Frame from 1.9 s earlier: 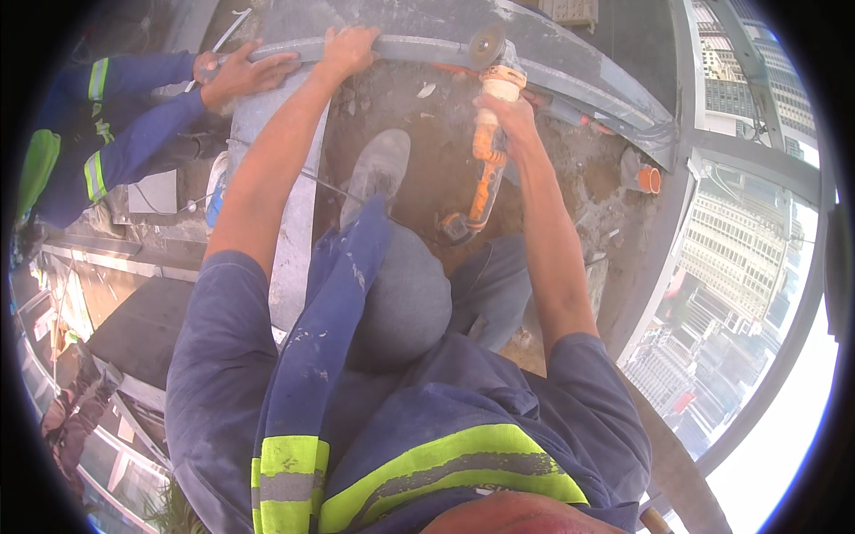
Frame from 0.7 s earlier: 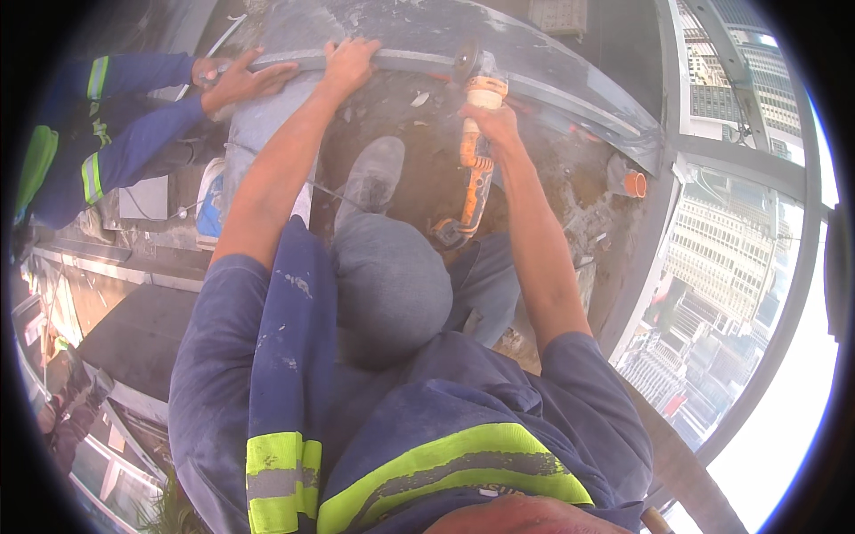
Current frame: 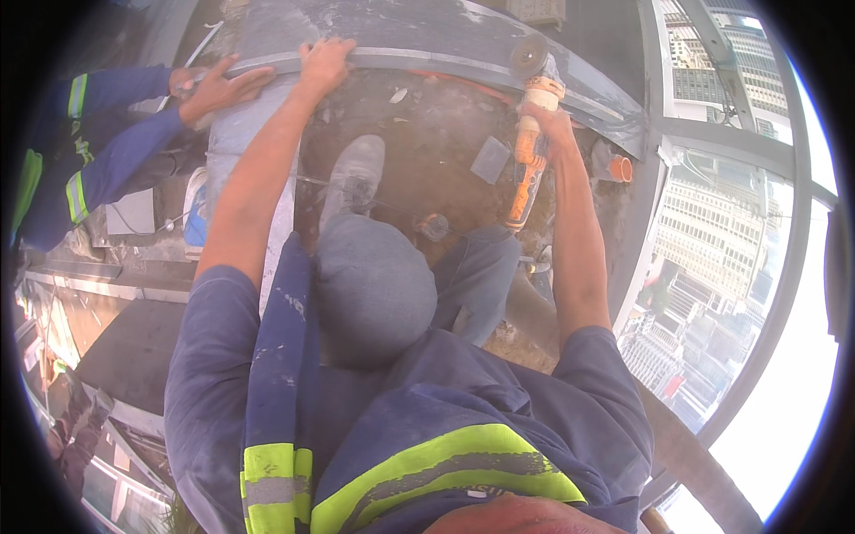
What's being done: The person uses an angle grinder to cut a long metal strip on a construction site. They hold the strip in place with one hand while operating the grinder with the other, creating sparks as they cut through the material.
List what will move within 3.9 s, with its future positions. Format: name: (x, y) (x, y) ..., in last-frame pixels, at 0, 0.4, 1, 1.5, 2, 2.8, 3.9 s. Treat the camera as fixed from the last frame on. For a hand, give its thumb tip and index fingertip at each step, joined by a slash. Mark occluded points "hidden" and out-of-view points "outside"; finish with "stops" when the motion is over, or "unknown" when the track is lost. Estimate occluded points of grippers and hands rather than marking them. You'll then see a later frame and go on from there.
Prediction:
orange angle grinder: (533, 120) (515, 130) (515, 127) (528, 163) (523, 187) (537, 187) (526, 210)
long grey stone strip: (421, 60) (422, 61) (421, 60) (428, 61) (449, 66) stops
left hand: (347, 65)/(351, 48) (345, 65)/(350, 49) (346, 64)/(351, 48) (425, 96)/(423, 69) (502, 196)/(493, 214) (482, 211)/(476, 191) (357, 112)/(357, 91)
right hand: (519, 108)/(523, 104) (501, 118)/(507, 111) (499, 117)/(505, 111) (532, 140)/(527, 139) (539, 165)/(526, 162) (525, 167)/(524, 172) (522, 194)/(526, 219)

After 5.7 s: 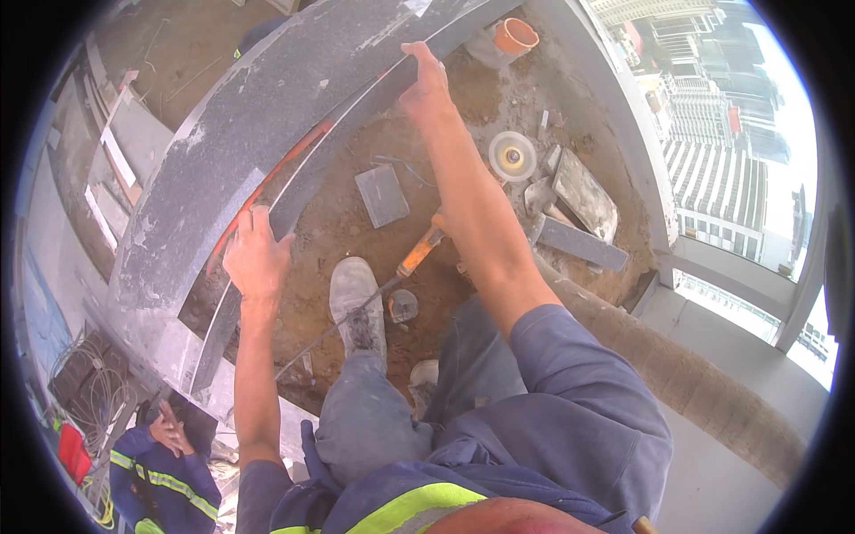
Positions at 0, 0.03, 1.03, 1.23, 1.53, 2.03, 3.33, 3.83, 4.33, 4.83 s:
long grey stone strip: (327, 140) (329, 137) (330, 142) (332, 147) (329, 139) (339, 136) (328, 129) (311, 139) (301, 147) (293, 148)
left hand: (284, 240)/(260, 214) (287, 238)/(264, 213) (304, 172)/(305, 166) (308, 171)/(310, 166) (298, 181)/(299, 169) (298, 176)/(300, 167) (230, 241)/(229, 250) (209, 271)/(220, 253) (202, 266)/(212, 248) (198, 265)/(209, 246)
right hand: (401, 47)/(406, 50) (408, 49)/(407, 51) (441, 34)/(428, 36) (442, 35)/(427, 35) (446, 31)/(430, 34) (489, 14)/(472, 15) (437, 38)/(422, 41) (432, 34)/(419, 36) (425, 33)/(410, 39) (417, 33)/(412, 36)

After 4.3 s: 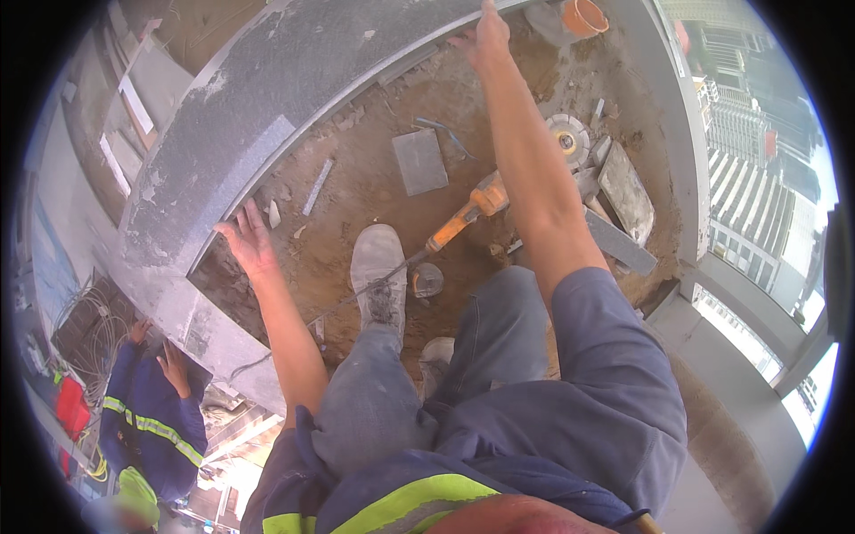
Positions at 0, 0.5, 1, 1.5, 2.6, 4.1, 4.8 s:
long grey stone strip: (334, 103) (326, 103) (317, 107) (305, 110) (283, 85) (346, 105) (336, 100)
left hand: (214, 225)/(227, 204) (211, 222)/(224, 201) (207, 225)/(218, 208) (201, 223)/(220, 207) (188, 218)/(215, 198) (221, 232)/(223, 211) (208, 236)/(224, 216)
right hand: outside/(466, 2) outside outside/(479, 9) (449, 6)/(470, 10) (446, 151)/(440, 140) (475, 23)/(465, 23) (466, 13)/(468, 23)

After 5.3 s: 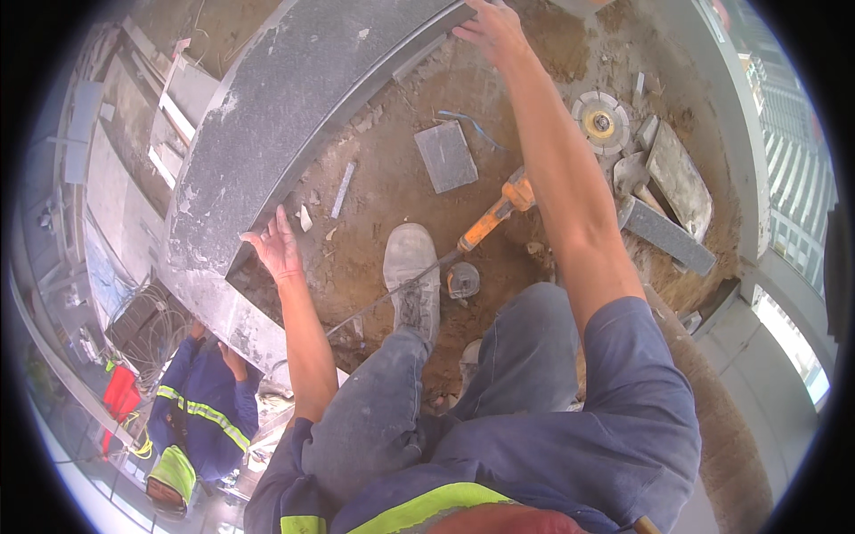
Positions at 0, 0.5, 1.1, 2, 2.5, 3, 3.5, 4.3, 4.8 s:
long grey stone strip: (341, 112) (330, 118) (369, 105) (360, 113) (373, 120) (405, 126) (378, 180) (309, 263) (331, 213)
left hand: (241, 239)/(265, 219) (236, 242)/(263, 224) (255, 230)/(264, 212) (255, 229)/(265, 212) (271, 234)/(282, 217) (299, 262)/(301, 247) (305, 342)/(298, 319) (329, 425)/(318, 407) (332, 346)/(318, 306)
right hand: outside/(492, 3) outside/(480, 2) (483, 10)/(475, 7) (476, 8)/(470, 8) (488, 4)/(487, 3) outside outside (356, 102)/(313, 107) (363, 100)/(310, 127)

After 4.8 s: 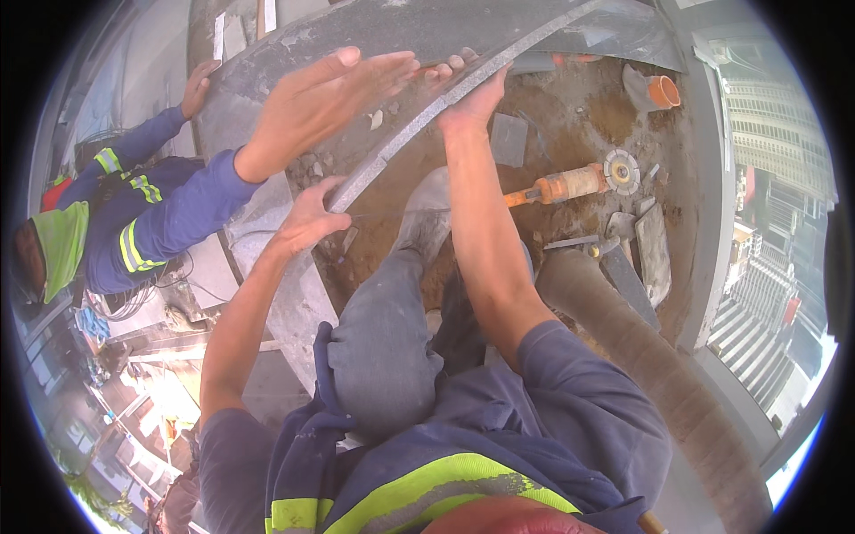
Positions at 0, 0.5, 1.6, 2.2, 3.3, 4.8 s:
orange angle grinder: (564, 186) (564, 186) (567, 182) (548, 165) (525, 215) (349, 115)
long grey stone strip: (434, 109) (424, 89) (397, 114) (407, 107) (361, 122) (380, 112)
left hand: (345, 219)/(345, 185) (351, 191)/(328, 152) (366, 175)/(342, 139) (369, 196)/(334, 159) (268, 266)/(247, 230) (294, 105)/(309, 105)
right hand: (506, 61)/(463, 50) (477, 51)/(462, 38) (536, 173)/(562, 196) (533, 142)/(536, 137) (505, 219)/(516, 196) (317, 109)/(354, 93)

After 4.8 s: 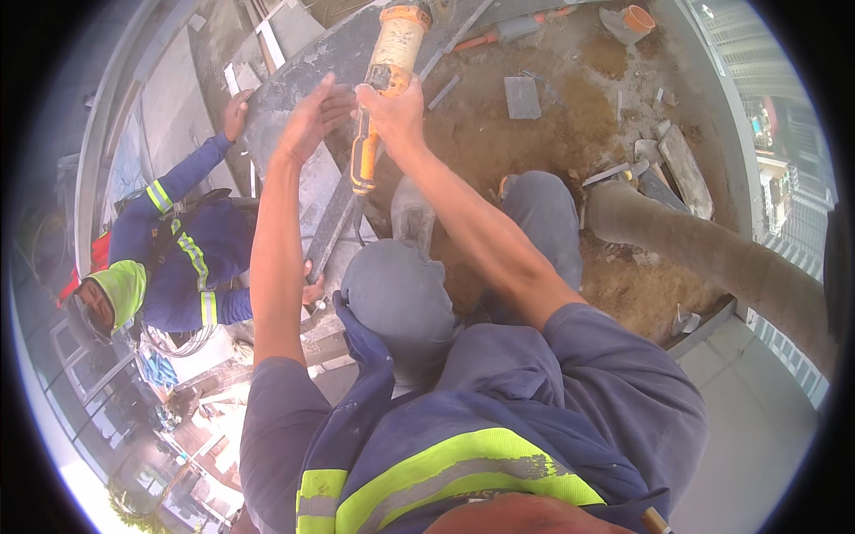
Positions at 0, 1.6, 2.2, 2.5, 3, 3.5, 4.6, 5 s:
orange angle grinder: (385, 77) (391, 49) (401, 49) (402, 48) (400, 46) (396, 52) (396, 50) (402, 47)
left hand: (335, 93)/(346, 96) (414, 19)/(429, 29) (429, 26)/(431, 35) (430, 26)/(433, 35) (431, 25)/(435, 37) (427, 29)/(433, 41) (423, 32)/(430, 43) (429, 30)/(430, 41)
right hand: (357, 86)/(383, 73) (341, 80)/(365, 90) (343, 63)/(370, 80) (344, 66)/(373, 77) (343, 57)/(371, 74) (339, 68)/(366, 76) stops

